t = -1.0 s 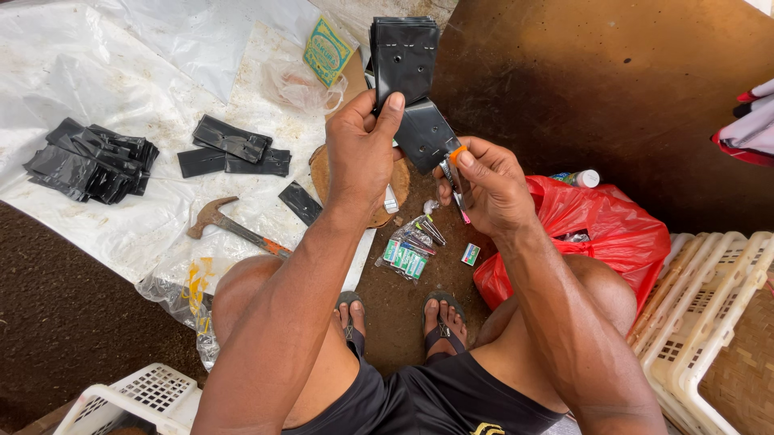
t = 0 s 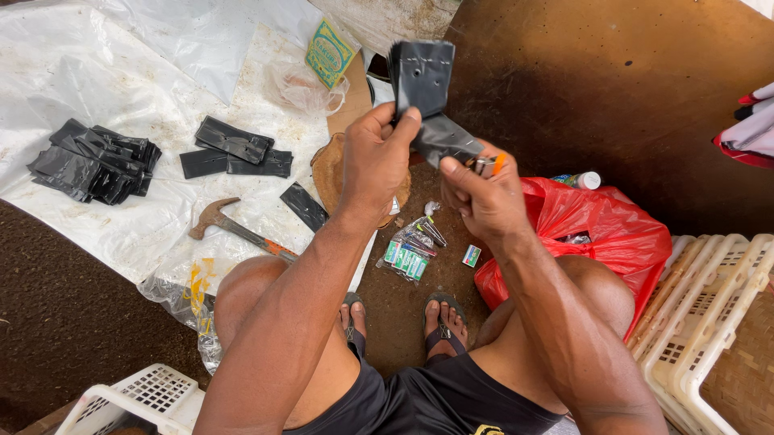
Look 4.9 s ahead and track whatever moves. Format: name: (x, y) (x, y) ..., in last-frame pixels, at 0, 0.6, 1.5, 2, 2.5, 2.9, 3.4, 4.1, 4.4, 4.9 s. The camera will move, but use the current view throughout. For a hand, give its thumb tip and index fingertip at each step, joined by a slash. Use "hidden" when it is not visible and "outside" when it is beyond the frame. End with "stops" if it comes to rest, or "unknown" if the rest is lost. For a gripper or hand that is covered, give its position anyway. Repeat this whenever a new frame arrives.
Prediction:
stack of black plastic bags: (422, 103) (426, 111) (389, 79) (415, 96) (413, 97) (411, 97) (415, 99) (410, 91) stops
small orange and metal stapler: (486, 166) (498, 149) (452, 181) (450, 177) (448, 178) (459, 170) (462, 169) (447, 180) (442, 182) (438, 180)
left hand: (414, 115)/(424, 119) (417, 107)/(429, 127) (379, 82)/(394, 90) (403, 97)/(416, 103) stops
right hand: (449, 164)/(445, 154) (454, 148)/(461, 153) (458, 155)/(440, 154) (453, 157)/(435, 152) (450, 159)/(440, 157) (465, 152)/(448, 151) (467, 149)/(453, 149) (453, 162)/(433, 154) (448, 165)/(432, 154) (440, 165)/(430, 156)

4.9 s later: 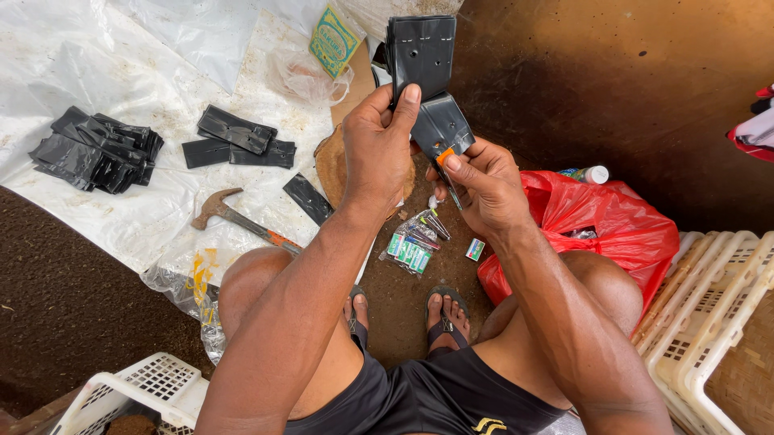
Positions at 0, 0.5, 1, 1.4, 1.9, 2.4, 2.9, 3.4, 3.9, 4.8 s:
stack of black plastic bags: (424, 85) (431, 95) (437, 98) (433, 103) (408, 77) (415, 85) (422, 85) (424, 86) (422, 88) (412, 82)
small orange and metal stapler: (447, 174) (486, 156) (514, 146) (504, 146) (475, 172) (455, 176) (454, 175) (454, 172) (471, 169) (468, 176)
left hand: (415, 88)/(428, 94) (424, 113)/(437, 105) (427, 97)/(439, 117) (424, 96)/(434, 117) (400, 77)/(413, 93) (406, 82)/(418, 98) (412, 89)/(425, 102) (415, 90)/(427, 98) (412, 91)/(423, 99) (405, 85)/(418, 97)
right hand: (450, 158)/(440, 149) (482, 152)/(453, 147) (462, 145)/(474, 146) (460, 145)/(468, 149) (487, 145)/(456, 144) (466, 149)/(443, 155) (466, 148)/(443, 156) (462, 148)/(447, 158) (485, 136)/(456, 141) (484, 142)/(452, 146)

